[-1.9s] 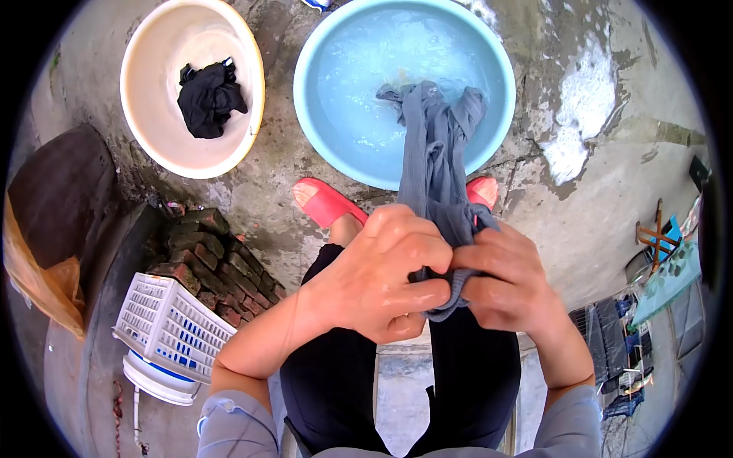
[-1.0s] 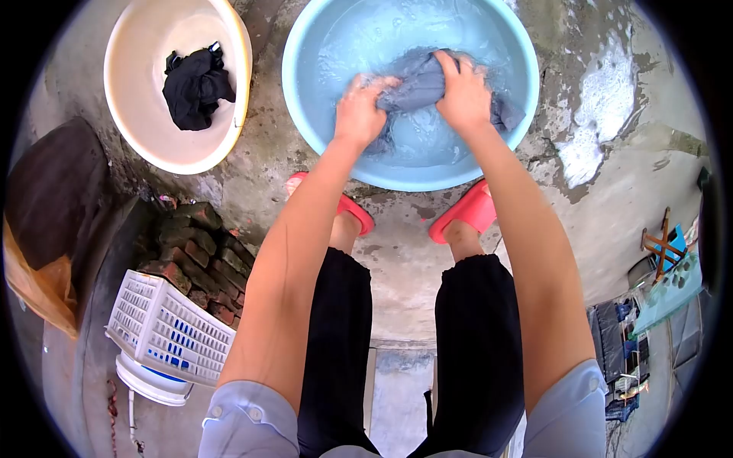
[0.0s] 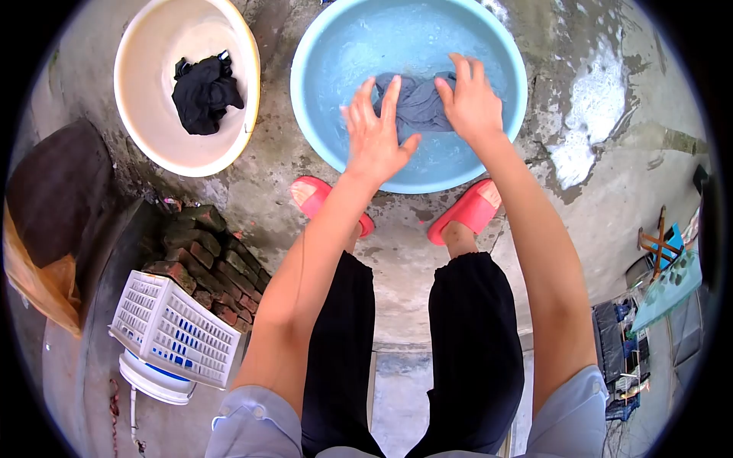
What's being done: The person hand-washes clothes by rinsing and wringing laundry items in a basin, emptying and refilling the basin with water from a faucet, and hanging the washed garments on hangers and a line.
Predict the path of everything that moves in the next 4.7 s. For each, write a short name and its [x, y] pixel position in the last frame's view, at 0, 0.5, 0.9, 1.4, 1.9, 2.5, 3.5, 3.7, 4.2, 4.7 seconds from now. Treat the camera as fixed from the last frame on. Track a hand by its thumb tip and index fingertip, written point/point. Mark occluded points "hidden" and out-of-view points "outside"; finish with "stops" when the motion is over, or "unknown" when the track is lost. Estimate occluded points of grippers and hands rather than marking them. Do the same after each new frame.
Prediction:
gray tank top: [417, 102] [415, 106] [413, 105] [423, 181] [478, 310] [484, 321] hidden hidden outside hidden
left hand: [416, 126]/[394, 84] [367, 119]/[371, 81] [390, 142]/[395, 105] [393, 149]/[434, 158] [443, 221]/[460, 212] [514, 386]/[515, 302] unknown
right hand: [442, 87]/[454, 59] [425, 120]/[434, 84] [427, 128]/[430, 112] [453, 238]/[447, 225] [522, 392]/[545, 351] [497, 293]/[497, 243] unknown

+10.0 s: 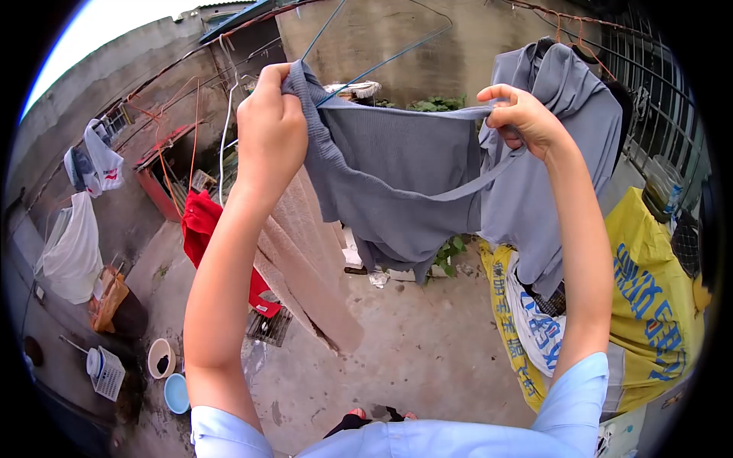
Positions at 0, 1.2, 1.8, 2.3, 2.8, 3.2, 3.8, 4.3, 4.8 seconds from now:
gray tank top: [395, 177] [409, 229] [437, 277] [438, 299] [545, 301] [625, 318] [660, 322] [637, 309] hidden
blue wire hanger: [366, 46] [383, 170] [388, 230] [415, 229] [548, 217] [667, 223] hidden [700, 266] hidden
left hand: [281, 94]/[294, 72] [228, 231]/[240, 232] [248, 267]/[250, 277] [275, 275]/[279, 288] [419, 287]/[424, 233] [615, 198]/[598, 207] [692, 236]/[681, 211] [646, 281]/[640, 245] [273, 435]/[275, 425]
right hand: [491, 121]/[481, 99] [523, 131]/[500, 113] [518, 155]/[506, 141] [521, 200]/[506, 175] [580, 203]/[584, 201] [698, 231]/[698, 232] [670, 356]/[677, 351] [604, 348]/[609, 343] [308, 414]/[306, 410]

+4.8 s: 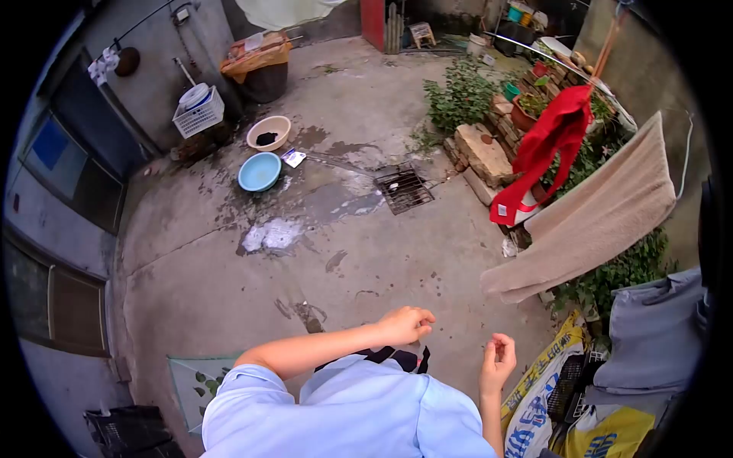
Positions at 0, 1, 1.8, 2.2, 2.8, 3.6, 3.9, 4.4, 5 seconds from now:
black garment: [266, 139] [266, 139] [266, 139] [266, 139] [266, 139] [252, 159] [263, 176] [259, 176] [256, 177]
left hand: [430, 332]/[435, 322] [177, 292]/[180, 296] [177, 156]/[179, 158] [209, 137]/[211, 138] [257, 141]/[265, 134] [242, 151]/[252, 149] [252, 173]/[263, 170] [262, 164]/[267, 169] [258, 168]/[257, 171]
right hand: [493, 344]/[496, 339] [215, 177]/[214, 178] [208, 154]/[209, 152] [220, 131]/[222, 130] [235, 154]/[236, 154] [254, 162]/[255, 163] [255, 175]/[266, 169] [254, 170]/[259, 171] [267, 168]/[266, 171]

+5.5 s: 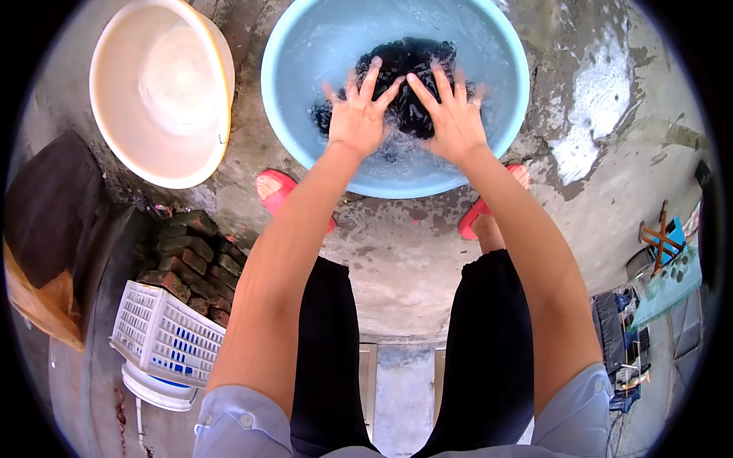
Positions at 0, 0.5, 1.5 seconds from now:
black garment: [401, 87] [358, 132] [405, 97]
left hand: [386, 121]/[400, 81] [310, 73]/[400, 73] [380, 140]/[395, 94]
right hand: [421, 131]/[412, 80] [368, 192]/[368, 170] [424, 131]/[419, 76]

